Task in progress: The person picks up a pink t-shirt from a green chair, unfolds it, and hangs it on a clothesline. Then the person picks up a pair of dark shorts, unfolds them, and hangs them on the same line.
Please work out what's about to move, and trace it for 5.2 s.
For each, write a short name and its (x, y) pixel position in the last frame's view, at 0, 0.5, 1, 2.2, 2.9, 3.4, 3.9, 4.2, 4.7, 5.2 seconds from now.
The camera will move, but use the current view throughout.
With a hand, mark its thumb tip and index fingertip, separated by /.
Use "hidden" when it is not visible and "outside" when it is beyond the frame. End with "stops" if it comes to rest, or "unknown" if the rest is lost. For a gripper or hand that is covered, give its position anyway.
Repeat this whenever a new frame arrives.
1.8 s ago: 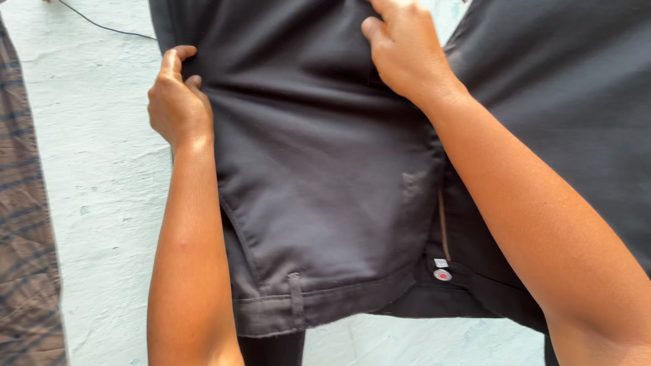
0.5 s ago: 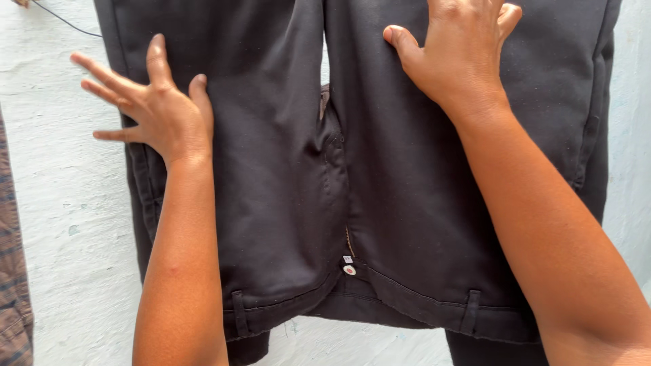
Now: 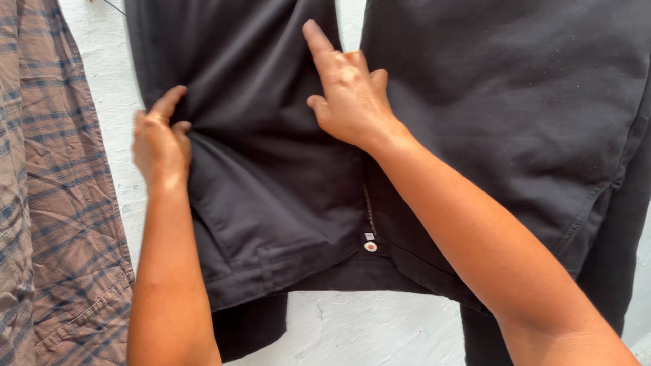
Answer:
black trousers: (361, 147) (347, 171) (353, 148) (345, 153) (366, 164) (367, 213) hidden hidden hidden hidden
grey-brown shorts: hidden hidden outside outside (622, 106) (509, 127) outside hidden hidden hidden
left hand: (185, 130)/(184, 94) (349, 131)/(325, 90) (392, 155)/(362, 119) (449, 72)/(461, 58) (418, 91)/(442, 54) outside outside outside unknown
right hand: (309, 104)/(310, 24) (580, 55)/(650, 8) (471, 75)/(520, 20) outside unknown

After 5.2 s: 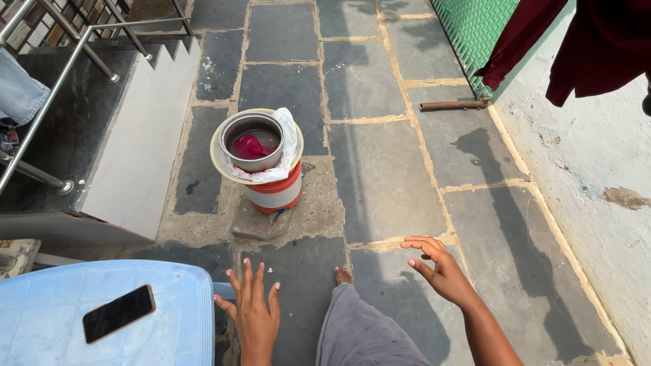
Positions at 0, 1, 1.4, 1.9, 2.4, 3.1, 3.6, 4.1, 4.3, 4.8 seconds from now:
left hand: (277, 285)/(260, 266) (313, 104)/(300, 86) (311, 60)/(301, 47) (322, 2)/outside outside outside outside outside outside outside
right hand: (407, 260)/(401, 246) (389, 84)/(388, 76) (373, 32)/(374, 24) outside outside outside outside outside outside outside

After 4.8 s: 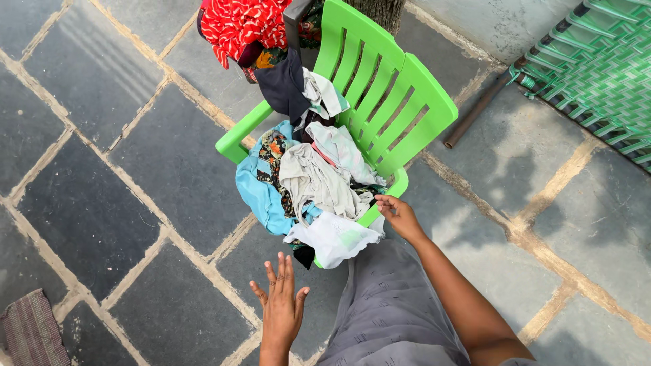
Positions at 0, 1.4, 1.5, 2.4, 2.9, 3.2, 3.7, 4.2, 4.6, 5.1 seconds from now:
pink printed t-shirt: (324, 155) (329, 124) (294, 134) (198, 171) (359, 344) outside outside outside outside outside
pale white-grey garment: (344, 153) (398, 90) (357, 113) (312, 143) (312, 143) (312, 143) hidden hidden hidden hidden
left hand: (305, 286)/(284, 259) (276, 178)/(277, 155) (267, 188)/(269, 154) (188, 193)/(194, 167) (305, 304)/(319, 289) outside outside outside outside outside
right hand: (379, 208)/(376, 198) (375, 144)/(372, 127) (332, 164)/(333, 144) (228, 233)/(247, 190) outside outside outside outside outside outside

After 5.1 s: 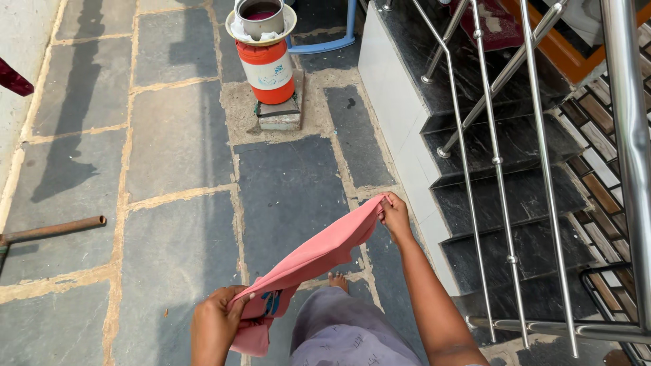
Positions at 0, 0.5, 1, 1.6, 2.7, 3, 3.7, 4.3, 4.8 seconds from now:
pink printed t-shirt: (300, 264) (316, 167) (288, 134) (250, 81) (283, 72) (278, 76) (260, 51) outside (278, 15)
left hand: (250, 294)/(246, 286) (311, 185)/(314, 185) (277, 115)/(280, 114) (253, 69)/(256, 72) (278, 29)/(277, 28) (272, 34)/(271, 36) (254, 56)/(246, 58) (244, 30)/(238, 30) (257, 2)/outside
right hand: (383, 195)/(377, 194) (328, 152)/(321, 152) (286, 146)/(273, 143) (275, 87)/(272, 84) (272, 92)/(276, 105) (277, 91)/(276, 99) (273, 23)/(262, 19) outside (287, 23)/(277, 18)

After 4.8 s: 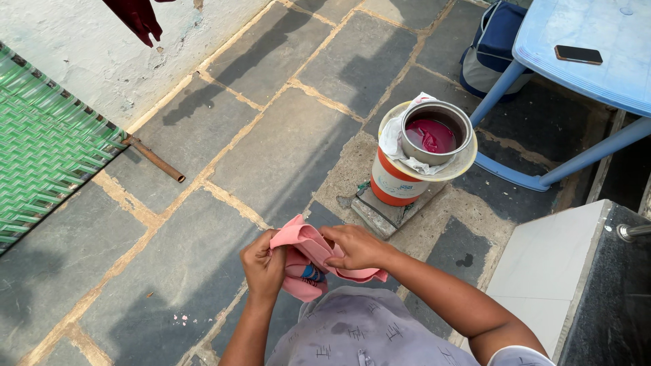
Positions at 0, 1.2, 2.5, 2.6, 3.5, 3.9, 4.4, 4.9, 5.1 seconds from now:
pink printed t-shirt: (310, 259) (288, 233) (288, 268) (277, 264) (247, 219) (173, 184) (96, 24) outside outside
left hand: (283, 238)/(289, 236) (173, 265)/(184, 263) (259, 233)/(267, 229) (246, 226)/(259, 226) (234, 255)/(235, 255) (99, 207)/(98, 205) (19, 81)/outside outside outside
right hand: (329, 263)/(326, 243) (405, 156)/(399, 148) (297, 253)/(288, 239) (292, 264)/(283, 243) (261, 199)/(256, 190) (199, 109)/(199, 103) outside outside outside

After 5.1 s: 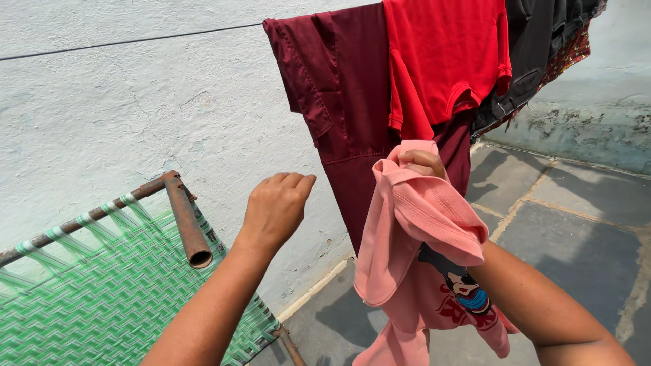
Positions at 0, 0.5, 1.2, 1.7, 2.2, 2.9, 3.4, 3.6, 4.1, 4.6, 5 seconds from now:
pink printed t-shirt: (422, 254) (418, 177) (420, 151) (409, 152) (398, 150) (398, 146) (377, 137) (382, 139) (381, 107) (302, 118) (286, 98)
maroon satin trousers: (351, 117) (353, 114) (350, 113) (341, 112) (341, 108) (332, 110) (318, 85) stops
left hand: (300, 189)/(310, 179) (278, 28)/(283, 31) (262, 30)/(268, 32) (234, 18)/(227, 31) (244, 35)/(246, 34) (231, 27)/(234, 24) (372, 191)/(335, 151) (365, 191)/(324, 156) (278, 114)/(287, 103) (199, 36)/(180, 7) (206, 93)/(195, 76)
right hand: (405, 175)/(402, 149) (410, 129)/(416, 105) (417, 125)/(424, 102) (380, 126)/(383, 103) (371, 125)/(375, 101) (378, 125)/(384, 98) (361, 100)/(369, 73) (357, 91)/(367, 64) (387, 27)/outside (331, 4)/outside (359, 63)/(373, 39)

